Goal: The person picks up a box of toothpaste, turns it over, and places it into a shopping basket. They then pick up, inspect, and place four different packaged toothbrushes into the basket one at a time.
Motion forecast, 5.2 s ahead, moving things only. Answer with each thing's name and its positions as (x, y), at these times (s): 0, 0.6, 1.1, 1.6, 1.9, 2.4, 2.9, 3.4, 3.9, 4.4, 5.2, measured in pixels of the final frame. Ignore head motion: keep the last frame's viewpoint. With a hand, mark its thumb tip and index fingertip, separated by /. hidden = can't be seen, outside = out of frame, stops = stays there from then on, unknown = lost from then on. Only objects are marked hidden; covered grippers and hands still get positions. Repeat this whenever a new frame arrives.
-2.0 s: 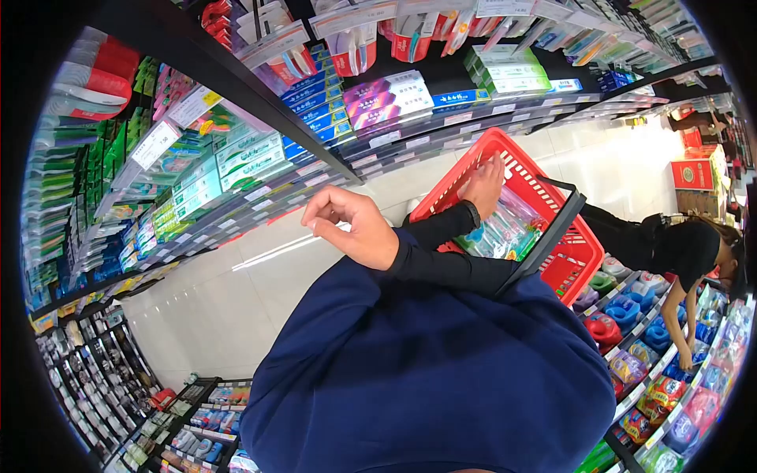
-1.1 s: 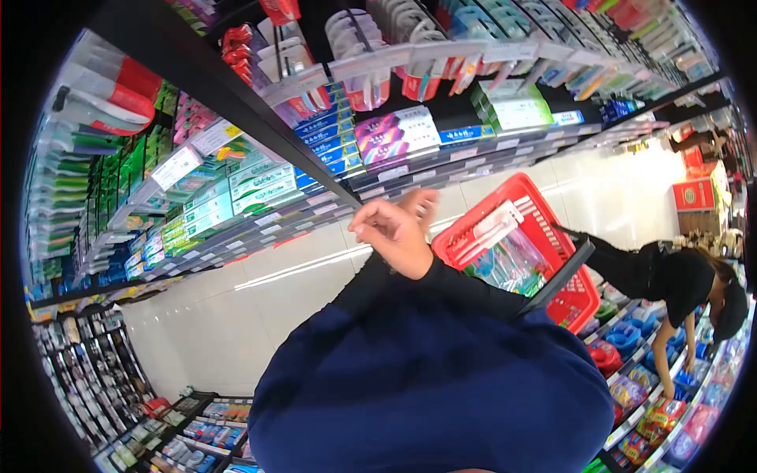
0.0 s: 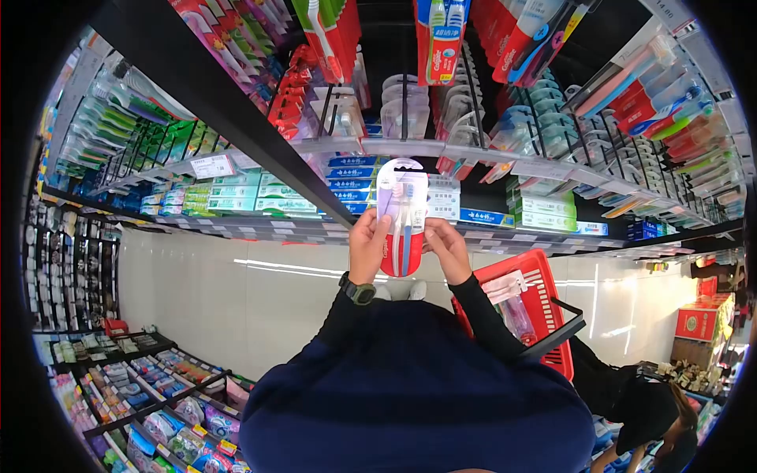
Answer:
red shopping basket: (520, 310) (525, 311) (527, 318) (519, 324) (517, 325) (521, 324) stops
purple and blue Colgate toothbrush twin pack: (401, 218) (427, 225) (424, 236) (419, 220) (416, 222) (416, 224) (410, 235) stops
left hand: (390, 213)/(393, 210) (397, 226)/(405, 219) (406, 213)/(413, 202) (399, 193)/(404, 188) (395, 194)/(401, 189) (400, 201)/(400, 189) (391, 222)/(422, 205) (386, 221)/(420, 206) (386, 224)/(417, 208) (383, 223)/(417, 208) (378, 223)/(414, 209)
right hand: (429, 231)/(423, 223) (444, 233)/(440, 229) (441, 243)/(436, 237) (437, 249)/(431, 244) (435, 249)/(429, 244) (433, 252)/(427, 247) (428, 260)/(430, 247) (432, 262)/(427, 257) stops

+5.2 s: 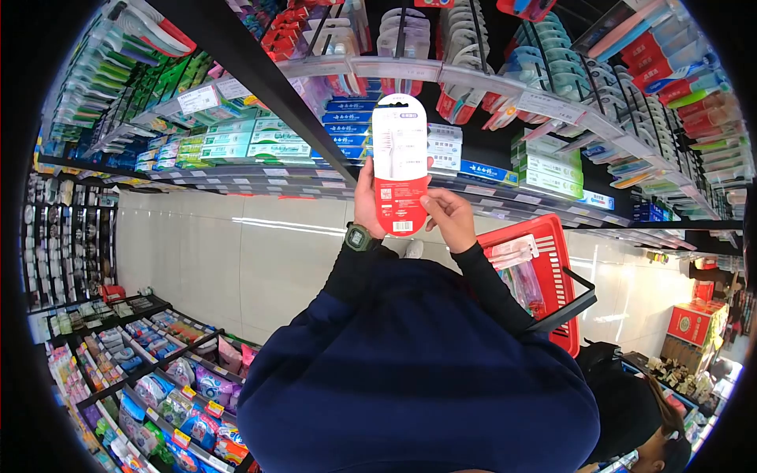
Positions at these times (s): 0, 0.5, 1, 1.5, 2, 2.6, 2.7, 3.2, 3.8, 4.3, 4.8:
purple and blue Colgate toothbrush twin pack: (400, 166) (395, 159) (391, 158) (388, 162) (389, 162) (393, 161) (397, 163) (410, 178) (399, 175) (420, 170) (512, 258)
left hand: (369, 157)/(409, 146) (365, 156)/(407, 144) (368, 156)/(408, 145) (382, 159)/(383, 172) (379, 173)/(387, 175) (383, 179)/(397, 171) (386, 181)/(399, 174) (395, 183)/(404, 184) (398, 170)/(415, 168) (398, 164)/(391, 142) (515, 263)/(526, 247)

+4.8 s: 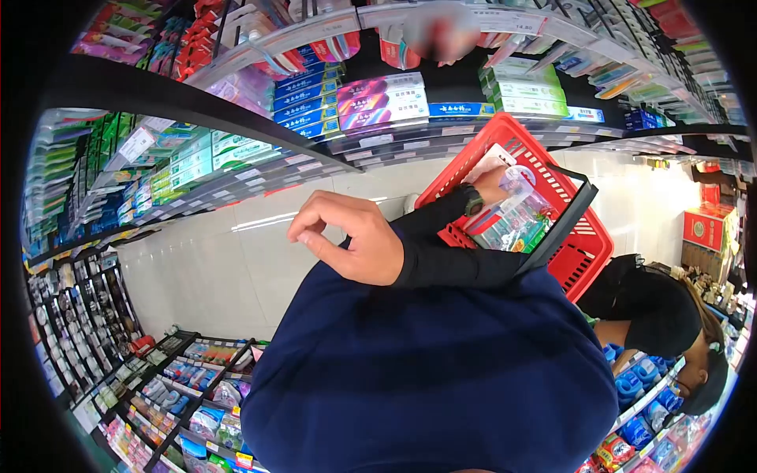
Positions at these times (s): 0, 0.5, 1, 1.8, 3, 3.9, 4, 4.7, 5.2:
red shopping basket: (518, 210) (496, 203) (498, 206) (493, 219) (501, 218) (513, 207) (515, 207) (515, 211) (517, 214)
green Colgate single toothbrush pack: (400, 45) (400, 45) (400, 45) (387, 33) (360, 141) (381, 142) stops
left hand: (513, 198)/(521, 178) (478, 198)/(474, 200) (385, 69)/(361, 47) (398, 50)/(371, 32) (344, 123)/(347, 116) (359, 164)/(368, 160) (365, 169)/(375, 165) stops
right hand: (308, 234)/(301, 232) (301, 238)/(294, 237) (314, 192)/(308, 189) (346, 183)/(343, 181) (392, 119)/(383, 116) (397, 125)/(395, 121) (399, 124)/(397, 120) (397, 128)/(393, 126) (401, 129)/(395, 133)

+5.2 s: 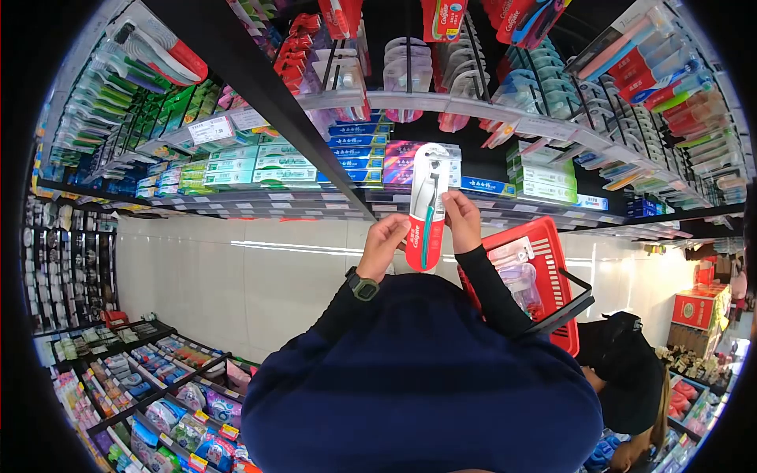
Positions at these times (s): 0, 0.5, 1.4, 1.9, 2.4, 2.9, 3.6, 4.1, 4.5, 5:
red shopping basket: (525, 281) (530, 283) (531, 281) (533, 285) (534, 290) (534, 297) (540, 290) (574, 275) (594, 274) (577, 281)
green Colgate single toothbrush pack: (427, 207) (437, 206) (435, 206) (437, 207) (438, 209) (433, 221) (436, 220) (479, 215) (527, 249) (536, 296)
left hand: (407, 223)/(414, 223) (416, 221)/(424, 219) (415, 212)/(425, 212) (416, 211)/(427, 212) (417, 219)/(420, 208) (421, 217)/(437, 215) (423, 219)/(455, 227) (468, 213)/(471, 207) (517, 244)/(520, 237) (533, 295)/(530, 287)
right hand: (445, 197)/(439, 198) (455, 196)/(450, 198) (451, 197)/(446, 200) (453, 198)/(449, 201) (455, 203)/(450, 204) (441, 216)/(445, 205) (455, 204)/(456, 192) (488, 198)/(491, 188) (491, 222)/(492, 214) (450, 231)/(448, 225)

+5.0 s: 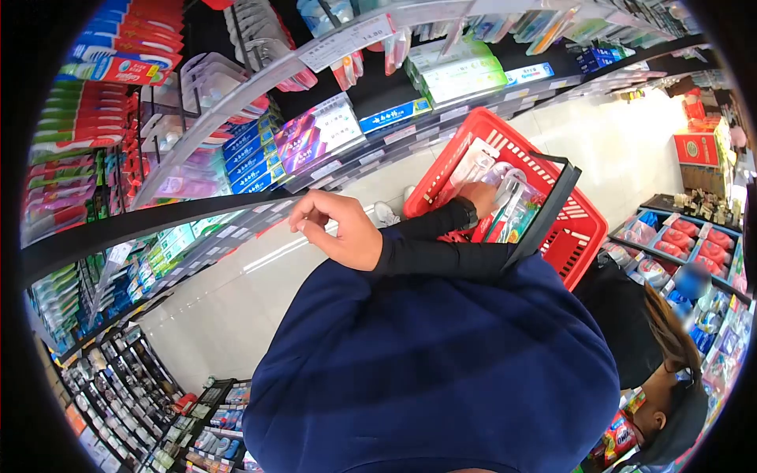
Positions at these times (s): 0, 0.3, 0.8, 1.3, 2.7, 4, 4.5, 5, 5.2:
red shopping basket: (509, 201) (493, 204) (488, 205) (498, 203) (477, 206) (465, 221) (472, 219) stops
yellow and pink Colgate toothbrush twin pack: (345, 61) (345, 61) (345, 61) (355, 61) (359, 166) (366, 167) (371, 169) (371, 168) (372, 160)
left hand: (497, 207)/(490, 200) (493, 207)/(483, 200) (335, 119)/(323, 102) (344, 75)/(341, 69) (326, 186)/(331, 178) (320, 197)/(328, 190) (325, 196)/(332, 188) (325, 196)/(331, 188) (329, 192)/(315, 176)
right hand: (305, 226)/(299, 223) (301, 223)/(297, 220) (327, 246)/(319, 252) (346, 213)/(339, 216) (347, 154)/(345, 155) (343, 162)/(342, 167) (350, 160)/(347, 165) stops

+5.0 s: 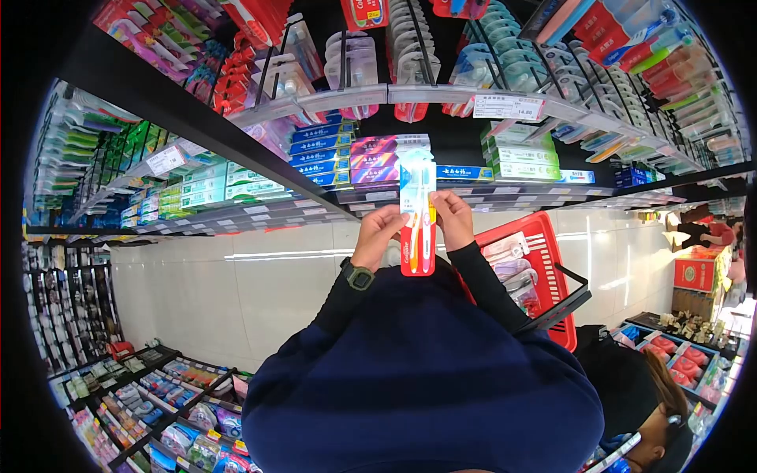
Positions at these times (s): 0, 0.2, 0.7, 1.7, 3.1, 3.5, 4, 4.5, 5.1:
red shopping basket: (522, 277) (522, 275) (523, 273) (523, 280) (536, 273) (538, 264) (567, 256) (582, 255) (593, 259)
yellow and pink Colgate toothbrush twin pack: (418, 212) (422, 204) (409, 209) (417, 215) (486, 246) stops
wide teal and red toothbrush pack: (509, 115) (509, 115) (509, 115) (509, 115) (509, 115) (509, 115) (514, 113) (519, 129) (519, 159)
left hand: (406, 216)/(411, 212) (412, 213)/(401, 194) (391, 199)/(418, 206) (407, 212)/(416, 206) (453, 228)/(458, 226) (424, 171)/(427, 165) (513, 133)/(500, 119) (504, 126)/(500, 115) (502, 162)/(502, 155)
right hand: (436, 196)/(430, 199) (438, 193)/(434, 195) (424, 196)/(427, 187) (418, 193)/(424, 180) (371, 238)/(367, 234) (383, 248)/(378, 246) (423, 261)/(415, 270) (458, 272)/(455, 284) (493, 223)/(487, 228)

